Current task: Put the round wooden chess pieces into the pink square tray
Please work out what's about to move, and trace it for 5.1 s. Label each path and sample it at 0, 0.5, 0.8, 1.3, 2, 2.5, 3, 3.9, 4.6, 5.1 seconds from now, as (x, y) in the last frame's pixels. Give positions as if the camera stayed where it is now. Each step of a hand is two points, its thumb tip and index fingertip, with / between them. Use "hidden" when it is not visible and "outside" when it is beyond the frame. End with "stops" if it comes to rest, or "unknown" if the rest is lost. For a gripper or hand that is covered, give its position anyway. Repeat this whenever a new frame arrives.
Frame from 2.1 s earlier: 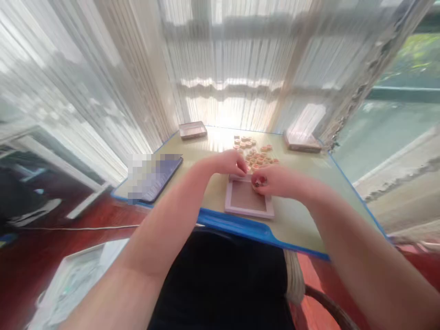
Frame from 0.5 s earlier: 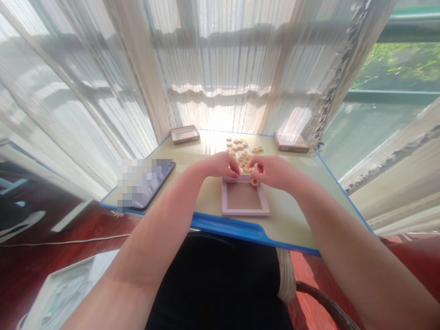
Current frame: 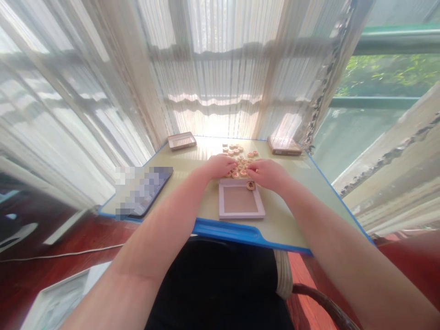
round wooden chess piece: hidden (244, 172) (244, 172) (242, 161) (244, 165) (244, 190) (248, 195) (251, 190) stops
left hand: (235, 166)/(237, 169) (229, 166)/(235, 164) (231, 167)/(234, 165) (242, 162)/(241, 154) (236, 169)/(237, 163) (231, 183)/(232, 181) (231, 181)/(232, 181) (229, 180)/(233, 180) (231, 157)/(226, 167) (218, 146)/(225, 155)
right hand: (248, 170)/(251, 177) (247, 172)/(251, 179) (248, 170)/(251, 178) (246, 167)/(243, 158) (247, 171)/(245, 166) (248, 195)/(243, 191) (250, 198)/(248, 193) (253, 193)/(248, 195) (249, 165)/(248, 165) (261, 158)/(259, 165)

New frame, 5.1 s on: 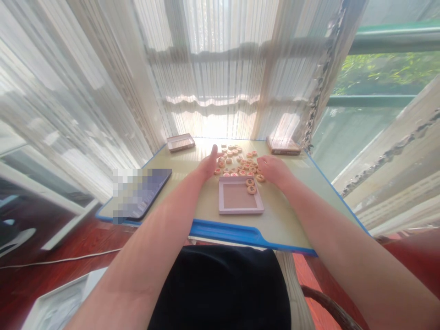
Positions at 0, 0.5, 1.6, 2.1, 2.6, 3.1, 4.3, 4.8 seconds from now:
round wooden chess piece: hidden hidden hidden (242, 169) (243, 160) (248, 162) (250, 178) (250, 178)
right hand: (259, 157)/(257, 165) (258, 160)/(259, 166) (247, 176)/(242, 180) (247, 175)/(244, 176) (246, 166)/(243, 157) (249, 167)/(249, 162) (253, 180)/(250, 176) (252, 178)/(249, 174)

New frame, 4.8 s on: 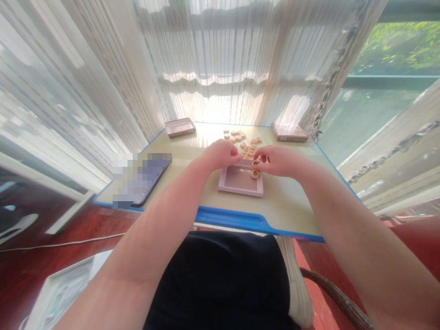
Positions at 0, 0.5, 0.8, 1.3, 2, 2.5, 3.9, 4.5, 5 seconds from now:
left hand: (239, 157)/(236, 161) (237, 159)/(237, 163) (237, 159)/(238, 163) (237, 160)/(238, 163) (226, 153)/(238, 145) (225, 154)/(234, 152) stops
right hand: (257, 166)/(254, 161) (255, 166)/(254, 160) (253, 178)/(250, 161) (253, 176)/(250, 163) (251, 165)/(251, 166) (249, 154)/(242, 158) (261, 155)/(254, 155) (261, 154)/(255, 154) (261, 156)/(259, 156)

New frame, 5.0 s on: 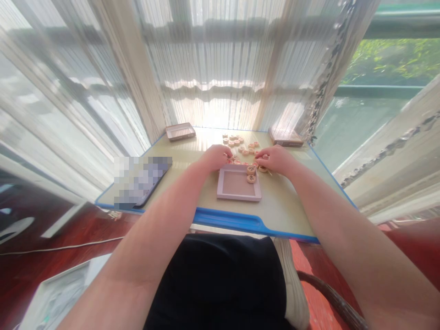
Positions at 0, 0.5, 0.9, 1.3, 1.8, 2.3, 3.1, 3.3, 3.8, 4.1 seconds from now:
round wooden chess piece: (257, 161) (253, 163) (251, 173) (251, 178) stops
right hand: (258, 160)/(256, 160) (255, 164)/(249, 157) (254, 176)/(251, 173) (254, 181)/(250, 179) (253, 181)/(251, 180) (263, 172)/(259, 173) (252, 179)/(250, 177) (252, 180)/(248, 177) (253, 168)/(251, 169) (255, 169)/(251, 170)

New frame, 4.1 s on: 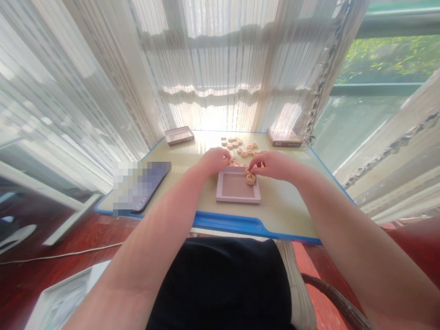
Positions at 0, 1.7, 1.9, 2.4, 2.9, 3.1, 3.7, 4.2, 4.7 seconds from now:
round wooden chess piece: hidden hidden hidden hidden hidden hidden (239, 144) (240, 146) (236, 180)
left hand: (225, 159)/(230, 160) (220, 152)/(226, 147) (220, 151)/(227, 148) (226, 153)/(226, 154) (215, 154)/(224, 146) (219, 152)/(226, 147) (221, 148)/(226, 146) (223, 148)/(227, 152) (226, 146)/(227, 153)
right hand: (253, 171)/(250, 171) (263, 159)/(261, 158) (260, 159)/(257, 159) (267, 156)/(264, 158) (257, 158)/(254, 157) (254, 157)/(251, 154) (238, 142)/(238, 141) (245, 146)/(240, 144) (238, 182)/(228, 183)

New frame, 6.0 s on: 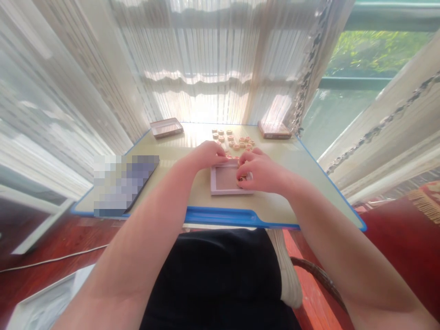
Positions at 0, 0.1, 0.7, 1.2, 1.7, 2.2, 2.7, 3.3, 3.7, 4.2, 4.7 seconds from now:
left hand: (226, 160)/(223, 163) (226, 160)/(223, 163) (227, 160)/(226, 164) (226, 161)/(225, 163) (226, 161)/(225, 163) (238, 166)/(235, 156) (241, 171)/(237, 162) (239, 171)/(236, 163) (236, 167)/(236, 161) (238, 164)/(236, 163) (235, 163)/(236, 162)
right hand: (240, 182)/(239, 183) (241, 181)/(240, 183) (243, 180)/(241, 184) (246, 179)/(244, 183) (246, 180)/(243, 184) (249, 165)/(245, 167) (248, 170)/(249, 171) (248, 171)/(247, 172) (250, 165)/(245, 164) (250, 166)/(245, 165) (246, 178)/(244, 179)

